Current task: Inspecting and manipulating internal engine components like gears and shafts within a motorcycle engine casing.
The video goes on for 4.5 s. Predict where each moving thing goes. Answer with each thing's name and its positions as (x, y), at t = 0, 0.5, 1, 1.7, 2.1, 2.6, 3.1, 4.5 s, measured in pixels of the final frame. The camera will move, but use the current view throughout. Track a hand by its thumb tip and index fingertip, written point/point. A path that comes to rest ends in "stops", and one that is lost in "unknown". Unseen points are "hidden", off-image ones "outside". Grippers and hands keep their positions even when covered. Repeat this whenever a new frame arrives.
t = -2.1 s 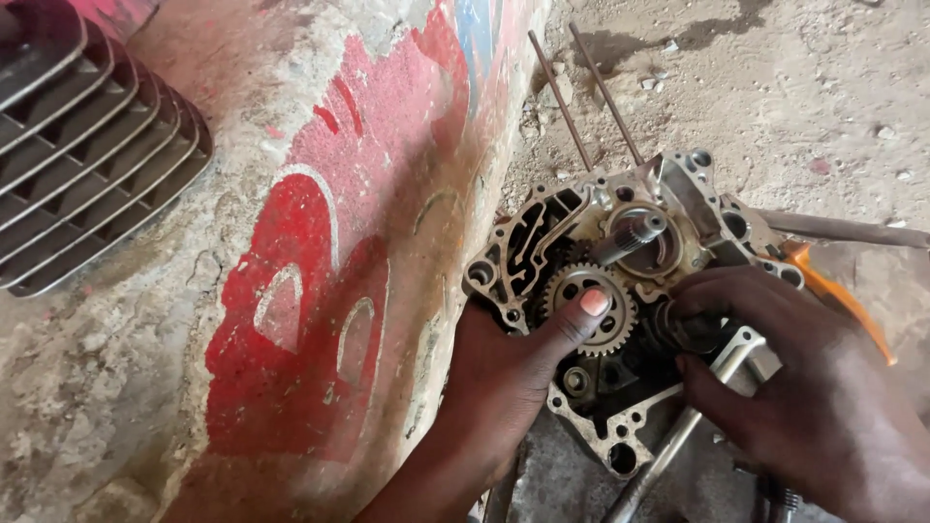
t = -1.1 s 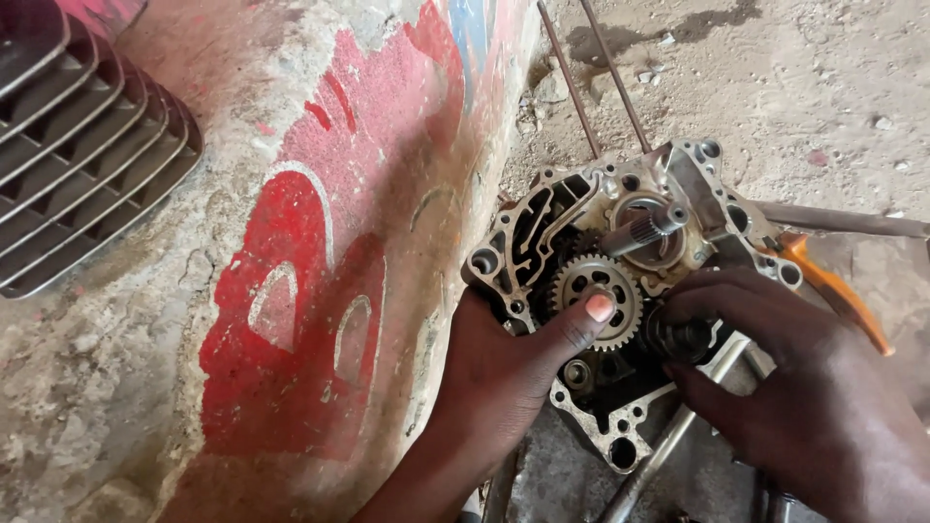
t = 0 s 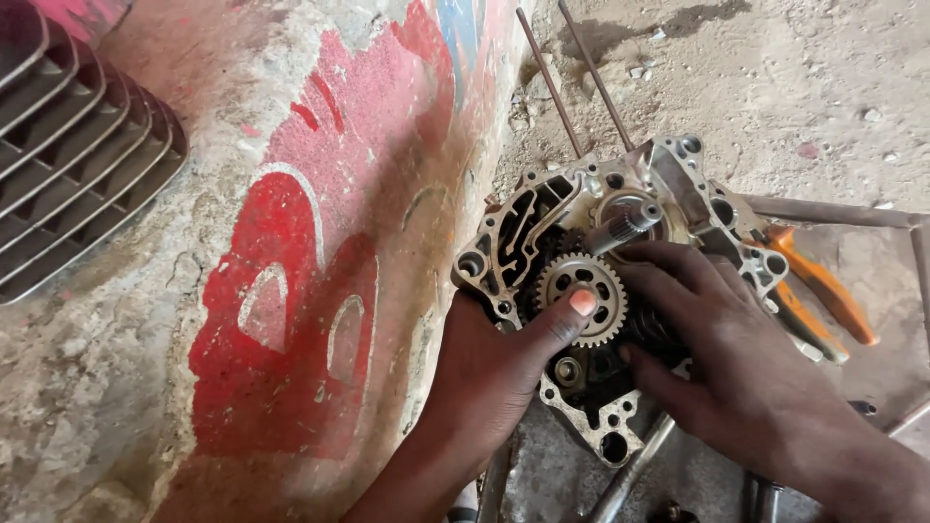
left hand: (588, 289)/(551, 220) (592, 296)/(550, 216) (586, 295)/(528, 216) (575, 290)/(530, 253) (582, 298)/(544, 233) (589, 302)/(558, 214) (589, 300)/(560, 219) (586, 307)/(535, 223)
right hand: (638, 359)/(608, 270) (639, 369)/(604, 260) (661, 364)/(637, 278) (654, 349)/(662, 300) (655, 358)/(664, 299) (631, 338)/(618, 275) (635, 351)/(620, 277) (633, 347)/(602, 281)

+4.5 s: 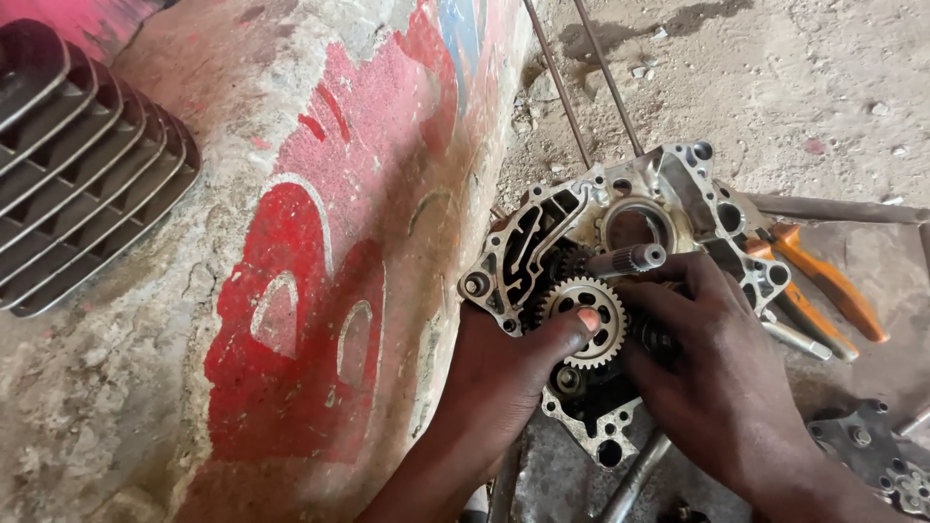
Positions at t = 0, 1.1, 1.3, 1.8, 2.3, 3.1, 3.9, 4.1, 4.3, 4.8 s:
left hand: (587, 311)/(535, 228) (576, 301)/(535, 323) (565, 296)/(512, 339) (578, 304)/(537, 344) (576, 302)/(505, 344) (580, 303)/(539, 237) (576, 298)/(557, 286) (576, 301)/(555, 307) (578, 301)/(558, 310) (575, 296)/(553, 285)
right hand: (636, 349)/(603, 284) (631, 375)/(627, 303) (654, 360)/(646, 285) (654, 356)/(640, 309) (646, 361)/(638, 315) (637, 356)/(609, 270) (627, 361)/(609, 282) (644, 361)/(624, 299) (643, 360)/(630, 301) (640, 365)/(627, 336)

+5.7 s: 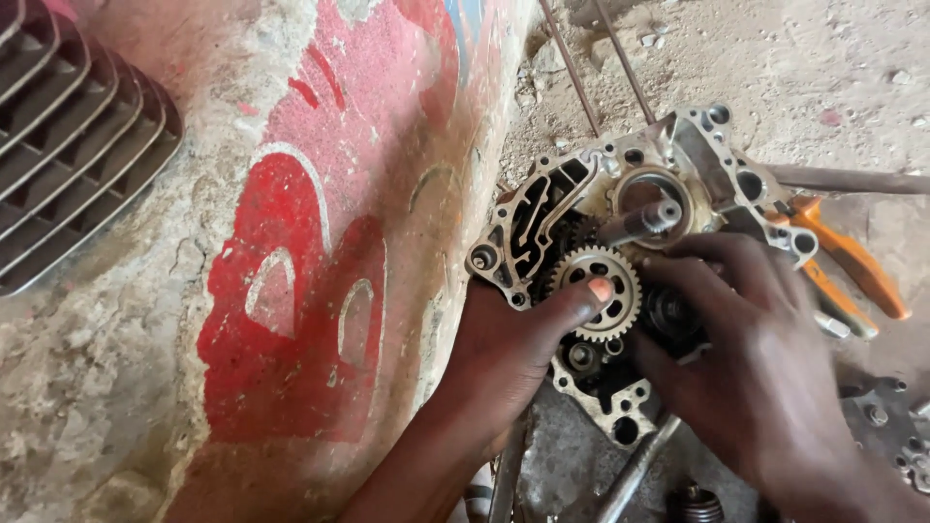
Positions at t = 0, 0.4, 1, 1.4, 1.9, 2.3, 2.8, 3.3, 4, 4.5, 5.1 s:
metal engine casing with gears and shafts: (635, 263) (635, 250) (649, 242) (640, 248) (643, 252) (642, 252) (638, 253) (638, 255) (637, 256) (642, 259) (647, 260)
left hand: (602, 279)/(562, 236) (602, 278)/(550, 199) (611, 262)/(559, 188) (600, 264)/(554, 189) (610, 262)/(547, 184) (609, 264)/(543, 179) (612, 266)/(560, 185) (605, 268)/(551, 184) (596, 263)/(544, 193) (608, 270)/(556, 194) (612, 273)/(552, 204)
right hand: (646, 337)/(648, 266) (641, 334)/(672, 272) (647, 334)/(672, 270) (650, 341)/(666, 274) (667, 351)/(673, 275) (668, 340)/(679, 277) (657, 337)/(667, 283) (657, 335)/(668, 280) (673, 338)/(665, 274) (648, 328)/(629, 274) (640, 318)/(633, 281)

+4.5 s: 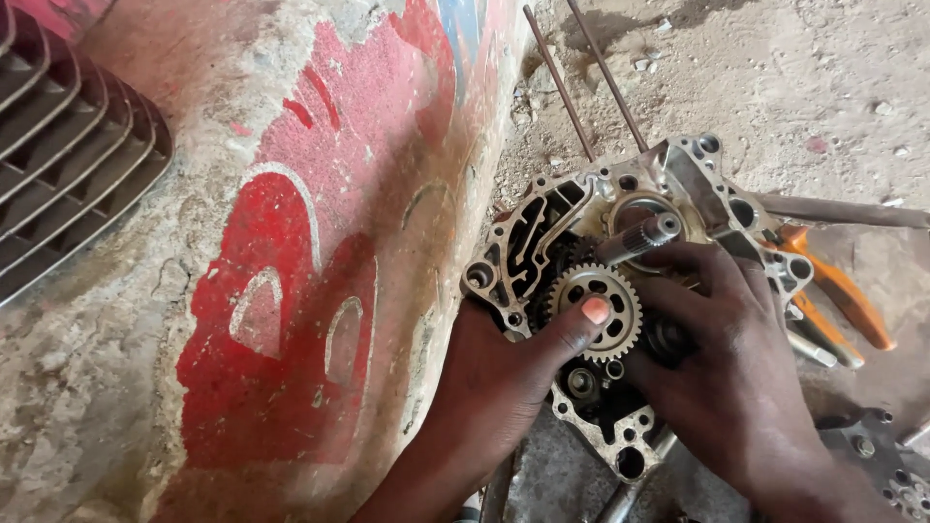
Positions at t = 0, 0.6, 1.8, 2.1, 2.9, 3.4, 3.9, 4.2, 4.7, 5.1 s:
left hand: (598, 301)/(547, 219) (602, 302)/(543, 228) (590, 296)/(556, 293) (589, 293)/(549, 253) (603, 304)/(561, 225) (606, 306)/(567, 229) (598, 298)/(551, 225) (594, 299)/(561, 239) (590, 305)/(552, 236) (583, 293)/(553, 264)
right hand: (637, 353)/(619, 298) (630, 343)/(623, 306) (664, 361)/(653, 306) (603, 404)/(639, 327) (624, 385)/(620, 310) (626, 369)/(625, 319) (623, 360)/(618, 314) (627, 374)/(620, 312) (626, 369)/(619, 328) (617, 354)/(611, 318)

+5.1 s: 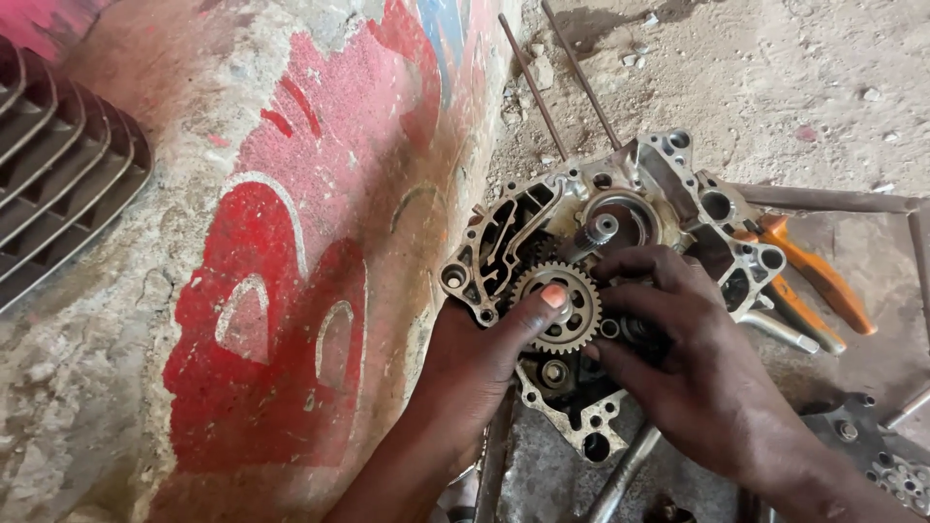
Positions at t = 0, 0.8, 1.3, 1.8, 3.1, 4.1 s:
left hand: (554, 289)/(532, 261) (563, 293)/(537, 237) (567, 294)/(531, 284) (565, 292)/(513, 236) (564, 292)/(507, 234) (565, 299)/(527, 245)
right hand: (597, 347)/(589, 312) (596, 352)/(600, 320) (632, 364)/(629, 288) (635, 363)/(620, 307) (633, 365)/(617, 306) (644, 361)/(608, 321)

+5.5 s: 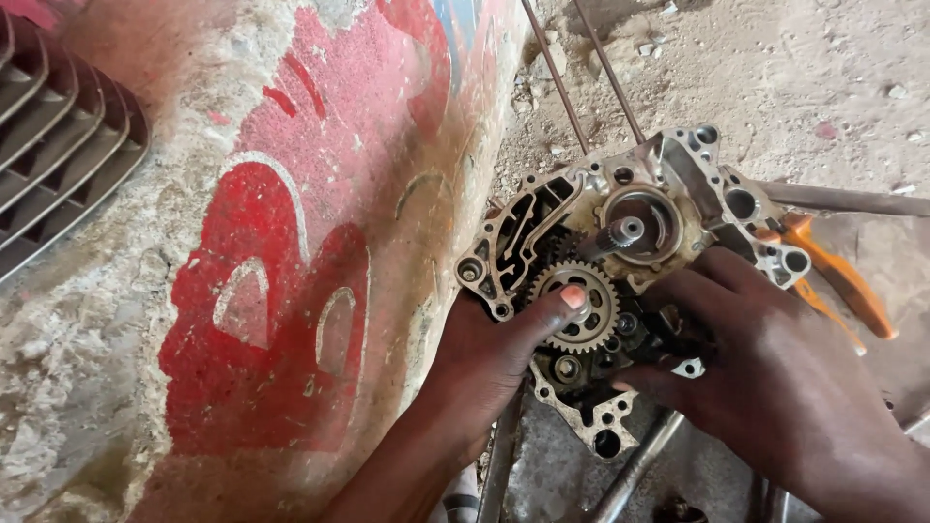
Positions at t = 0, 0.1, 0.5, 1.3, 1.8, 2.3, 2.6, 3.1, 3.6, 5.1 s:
dark grooved gear shift drum: (671, 328) (673, 335) (697, 322) (753, 291) (704, 298) (687, 316) (675, 326) (669, 324) (663, 329) (651, 327)
left hand: (575, 287)/(514, 265) (578, 289)/(518, 242) (572, 290)/(528, 236) (578, 289)/(518, 302) (576, 290)/(522, 256) (576, 291)/(526, 262) (578, 290)/(516, 264) (578, 293)/(532, 270) (578, 294)/(544, 256) (582, 299)/(549, 234)
right hand: (626, 379)/(638, 306) (627, 373)/(653, 330) (636, 339)/(636, 329) (695, 263)/(695, 287) (718, 336)/(684, 257) (673, 345)/(679, 294) (657, 356)/(668, 311) (643, 356)/(659, 307) (639, 361)/(657, 311) (634, 360)/(649, 275)

